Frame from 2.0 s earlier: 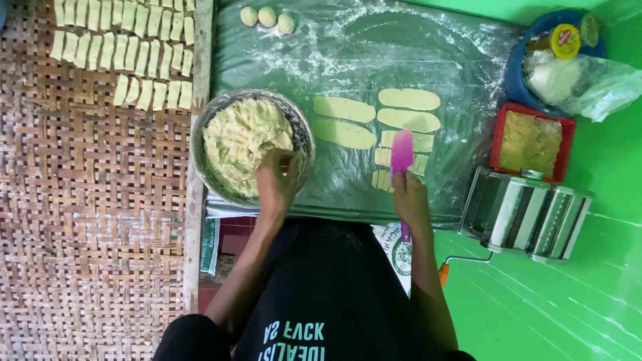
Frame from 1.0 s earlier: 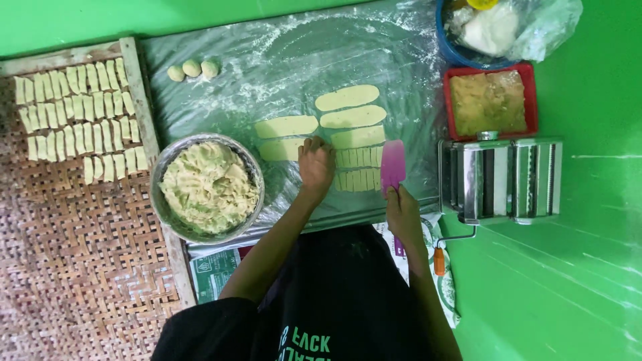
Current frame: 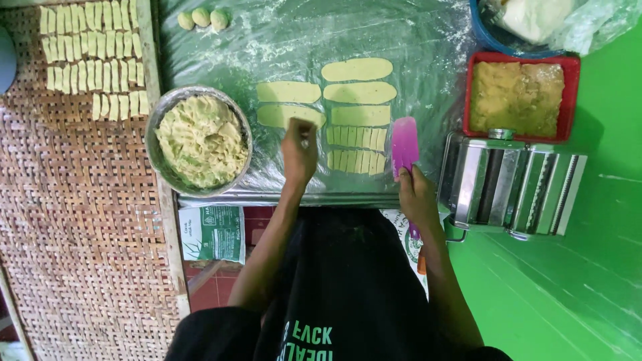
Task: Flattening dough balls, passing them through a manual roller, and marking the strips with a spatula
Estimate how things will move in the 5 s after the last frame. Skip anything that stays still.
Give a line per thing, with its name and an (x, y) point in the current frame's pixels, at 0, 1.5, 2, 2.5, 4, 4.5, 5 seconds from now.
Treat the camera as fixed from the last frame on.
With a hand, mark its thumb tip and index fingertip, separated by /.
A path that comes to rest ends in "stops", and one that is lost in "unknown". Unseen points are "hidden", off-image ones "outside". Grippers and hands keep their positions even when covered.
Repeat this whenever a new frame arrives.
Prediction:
pink plastic spatula: (405, 160) (379, 142) (382, 144) (384, 152) (378, 143) stops
left hand: (314, 129)/(312, 127) (367, 139)/(375, 127) (371, 135)/(377, 124) (374, 130)/(376, 118) (366, 127)/(368, 125) (367, 129)/(368, 128) (361, 130)/(365, 134)
right hand: (403, 172)/(398, 183) (371, 158)/(383, 154) (371, 155)/(379, 159) (378, 163)/(384, 174) (376, 152)/(377, 163) (369, 150)/(371, 165) (368, 151)/(369, 169)

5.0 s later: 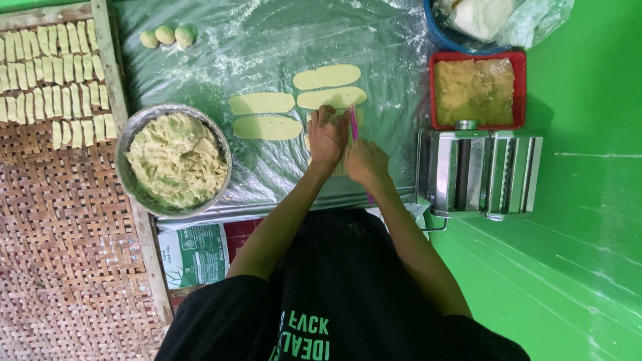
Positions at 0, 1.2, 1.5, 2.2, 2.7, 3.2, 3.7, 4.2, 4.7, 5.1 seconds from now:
pink plastic spatula: (355, 134) (358, 150) (359, 147) (348, 133) (347, 135) (350, 148) (350, 144) (352, 138) (343, 134) (342, 133)
left hand: (339, 125)/(344, 128) (344, 123)/(343, 121) (341, 124)/(340, 118) (341, 119)/(343, 116) (340, 119)/(342, 117) (335, 120)/(337, 121) (338, 125)/(338, 113) (338, 126)/(338, 116) stops
right hand: (350, 144)/(352, 161) (358, 157)/(362, 171) (356, 154)/(360, 164) (342, 144)/(349, 154) (341, 148)/(346, 164) (349, 158)/(353, 170) (346, 155)/(350, 169) (353, 147)/(355, 159) (339, 144)/(343, 157) (336, 145)/(340, 161)

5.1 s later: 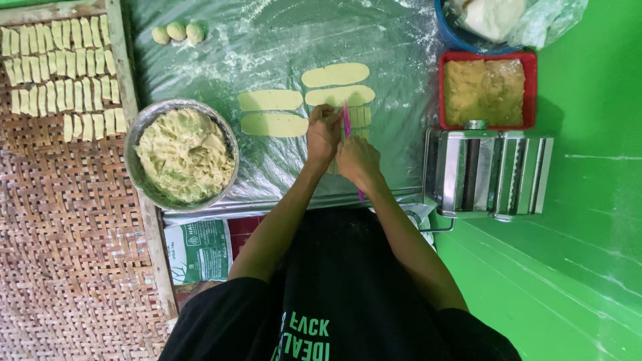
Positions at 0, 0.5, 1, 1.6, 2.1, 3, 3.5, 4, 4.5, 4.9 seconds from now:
pink plastic spatula: (348, 131) (346, 137) (349, 144) (351, 147) (342, 132) (342, 137) (344, 144) (343, 148) (340, 137) (336, 136)
left hand: (342, 115)/(341, 119) (341, 114)/(341, 118) (339, 117)/(340, 118) (325, 111)/(331, 106) (332, 117)/(335, 114) (335, 116)/(338, 112) (337, 117)/(337, 117) (326, 122)/(330, 114) stops
right hand: (342, 144)/(344, 160) (342, 146)/(343, 165) (346, 156)/(348, 174) (347, 159)/(350, 173) (337, 145)/(342, 154) (332, 154)/(336, 164) (335, 165)/(342, 170) (336, 161)/(339, 179) (330, 149)/(338, 159) (330, 144)/(337, 157)

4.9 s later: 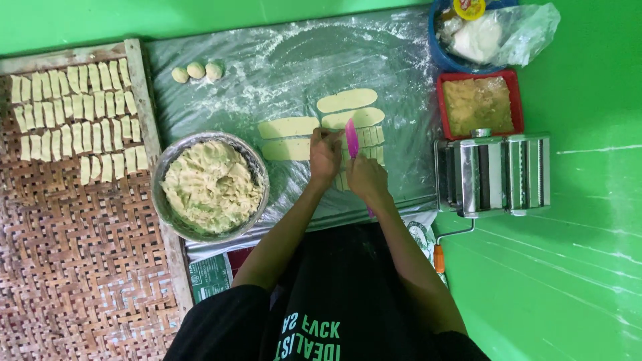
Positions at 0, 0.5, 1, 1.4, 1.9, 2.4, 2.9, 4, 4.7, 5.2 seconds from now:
pink plastic spatula: (354, 149) (354, 152) (350, 155) (353, 162) (354, 164) (355, 163) (354, 154) (350, 162) (366, 166) (399, 197)
right hand: (351, 157)/(356, 169) (350, 160)/(357, 170) (345, 167)/(351, 178) (349, 176)/(355, 189) (354, 176)/(356, 189) (354, 173)/(355, 189) (350, 163)/(357, 174) (348, 173)/(352, 185) (362, 180)/(363, 194) (397, 203)/(394, 213)

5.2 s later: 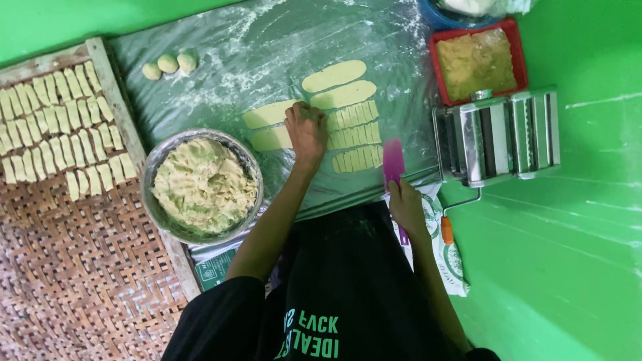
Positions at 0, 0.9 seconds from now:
pink plastic spatula: (393, 174) (391, 125)
left hand: (326, 120)/(320, 119) (356, 110)/(358, 105)
right hand: (391, 181)/(389, 191) (391, 135)/(390, 145)

